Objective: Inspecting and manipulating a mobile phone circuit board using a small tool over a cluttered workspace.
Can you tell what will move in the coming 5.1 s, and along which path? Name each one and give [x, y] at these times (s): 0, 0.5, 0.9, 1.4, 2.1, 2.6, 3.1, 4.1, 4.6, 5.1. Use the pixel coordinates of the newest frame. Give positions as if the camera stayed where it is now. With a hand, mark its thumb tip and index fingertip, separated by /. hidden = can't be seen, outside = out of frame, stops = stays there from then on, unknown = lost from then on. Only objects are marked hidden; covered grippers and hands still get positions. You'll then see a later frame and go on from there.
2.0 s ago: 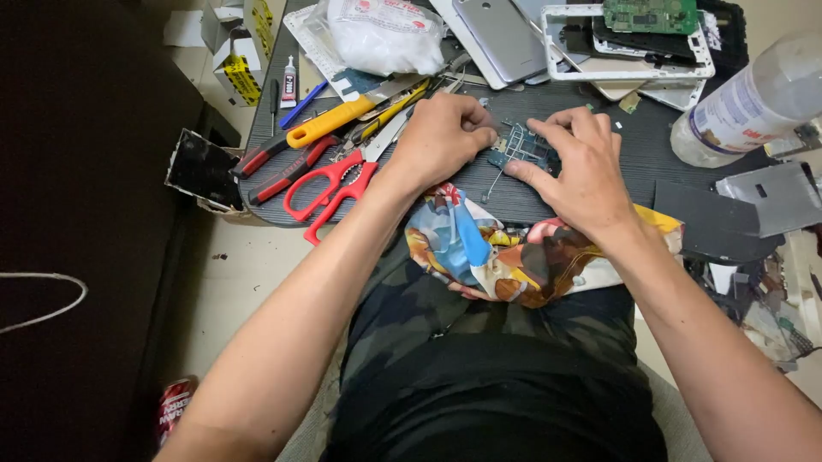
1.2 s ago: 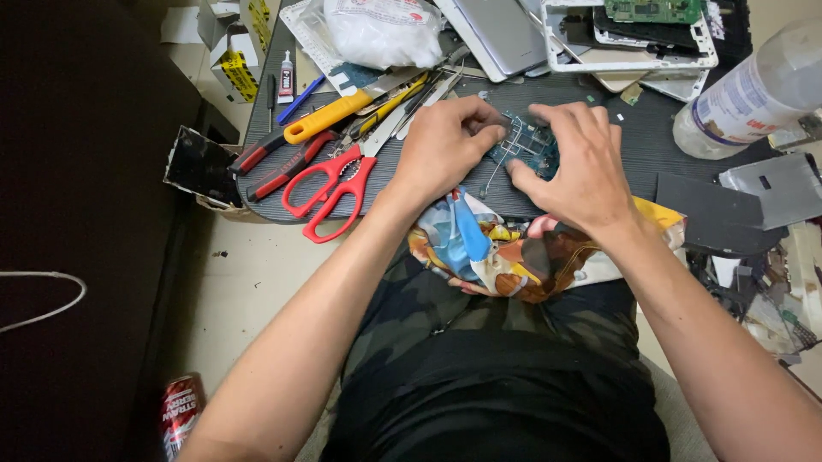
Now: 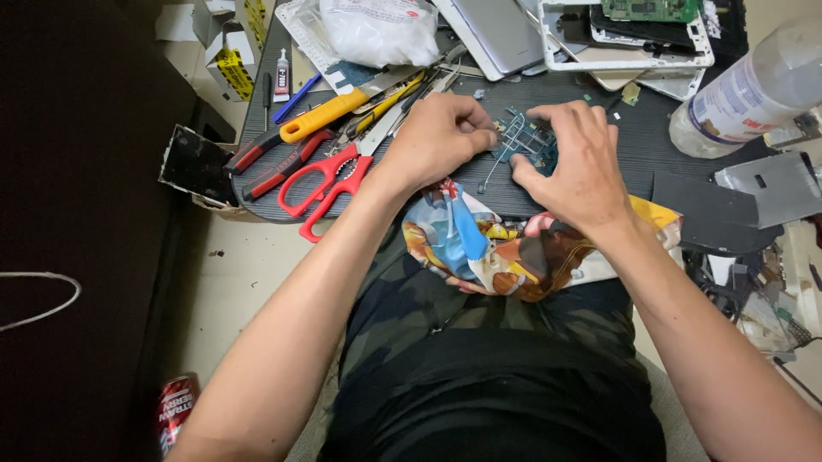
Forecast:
left hand: [488, 141]/[491, 134] [484, 140]/[488, 132] [483, 128]/[484, 119] [482, 124]/[484, 112] [477, 117]/[482, 110] [479, 117]/[484, 109] [484, 129]/[488, 123] [480, 132]/[482, 131] [484, 141]/[484, 134] [482, 140]/[484, 134]
right hand: [518, 160]/[530, 116] [513, 153]/[531, 129] [514, 146]/[540, 130] [525, 138]/[545, 134] [518, 150]/[547, 138] [537, 135]/[531, 128] [536, 130]/[534, 127] [521, 134]/[526, 130] stops

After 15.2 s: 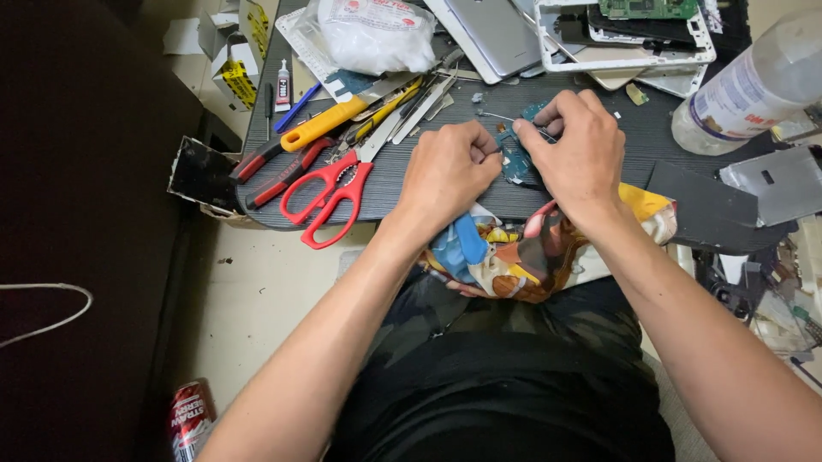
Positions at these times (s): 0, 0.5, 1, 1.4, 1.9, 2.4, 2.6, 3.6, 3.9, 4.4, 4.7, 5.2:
left hand: [491, 161]/[491, 158] [491, 162]/[492, 157] [494, 161]/[492, 158] [494, 158]/[493, 155] [492, 159]/[490, 156] [494, 159]/[492, 156] [495, 161]/[493, 157] [490, 159]/[491, 157] [491, 159]/[491, 157] [481, 140]/[477, 136] [473, 138]/[469, 128] [481, 137]/[479, 133]
right hand: [525, 125]/[541, 125] [525, 126]/[542, 125] [523, 126]/[541, 126] [523, 126]/[540, 127] [523, 126]/[540, 127] [523, 126]/[541, 124] [525, 126]/[541, 126] [523, 126]/[539, 126] [520, 127]/[539, 126] [542, 117]/[553, 118] [548, 166]/[526, 129] [510, 162]/[536, 119]

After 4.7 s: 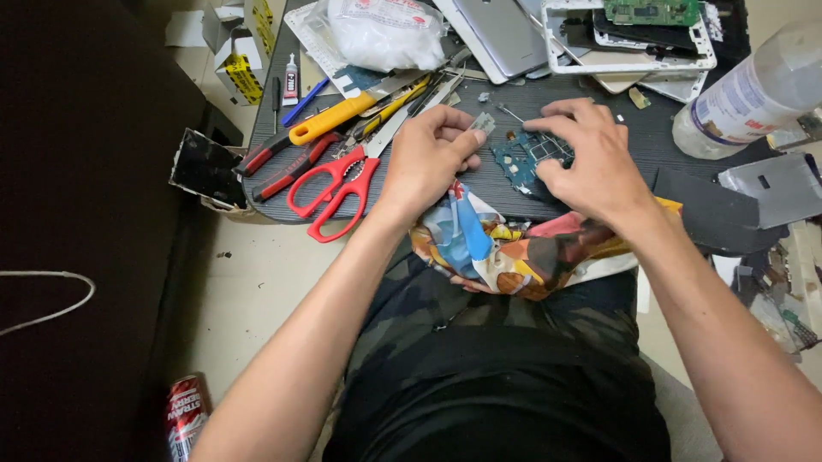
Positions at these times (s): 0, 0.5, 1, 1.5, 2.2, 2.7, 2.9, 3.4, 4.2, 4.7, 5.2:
blue phone circuit board: [530, 160] [525, 141] [529, 145] [528, 145] [527, 144] [527, 143] [526, 144] [525, 143] [523, 142] [518, 141] [516, 141]
left hand: [476, 137]/[471, 126] [484, 135]/[481, 132] [498, 145]/[494, 149] [497, 144]/[492, 145] [497, 143]/[491, 145] [499, 144]/[491, 143] [498, 144]/[490, 143] [496, 145]/[489, 145] [492, 145]/[488, 145] [480, 151]/[475, 154] [478, 153]/[476, 156]
right hand: [549, 166]/[528, 129] [512, 162]/[538, 119] [506, 172]/[536, 129] [509, 168]/[537, 130] [509, 169]/[535, 130] [507, 169]/[536, 129] [508, 167]/[537, 129] [508, 169]/[536, 129] [503, 168]/[538, 129] [494, 166]/[537, 130] [495, 165]/[537, 130]

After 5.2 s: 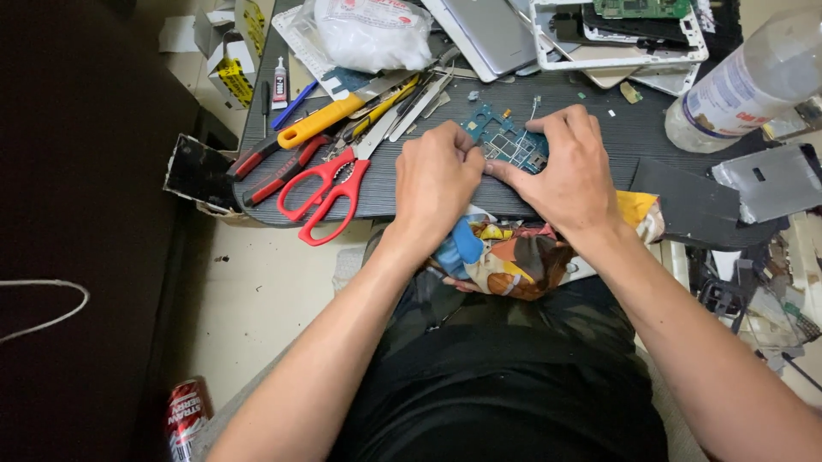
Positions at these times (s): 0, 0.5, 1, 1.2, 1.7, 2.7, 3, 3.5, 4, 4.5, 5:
blue phone circuit board: [509, 141] [510, 142] [510, 141] [508, 142] [507, 142] [508, 143] [508, 142] [511, 138] [511, 138] [520, 131] [531, 124]
small metal razor blade: hidden hidden [472, 133] [462, 131] [460, 131] [463, 133] [463, 135] [463, 129] [465, 124] [448, 115] [455, 122]
left hand: [470, 155]/[468, 157] [474, 155]/[471, 156] [468, 148]/[467, 149] [456, 141]/[453, 140] [448, 137]/[445, 135] [452, 144]/[452, 145] [454, 143]/[450, 143] [449, 134]/[448, 133] [451, 131]/[454, 131] [442, 121]/[442, 120] [447, 123]/[452, 116]
right hand: [488, 166]/[529, 130] [491, 170]/[529, 130] [488, 168]/[530, 131] [493, 163]/[530, 130] [493, 163]/[528, 129] [492, 163]/[528, 129] [492, 162]/[528, 128] [495, 164]/[544, 97] [496, 167]/[526, 109] [503, 158]/[546, 103] [521, 147]/[556, 99]

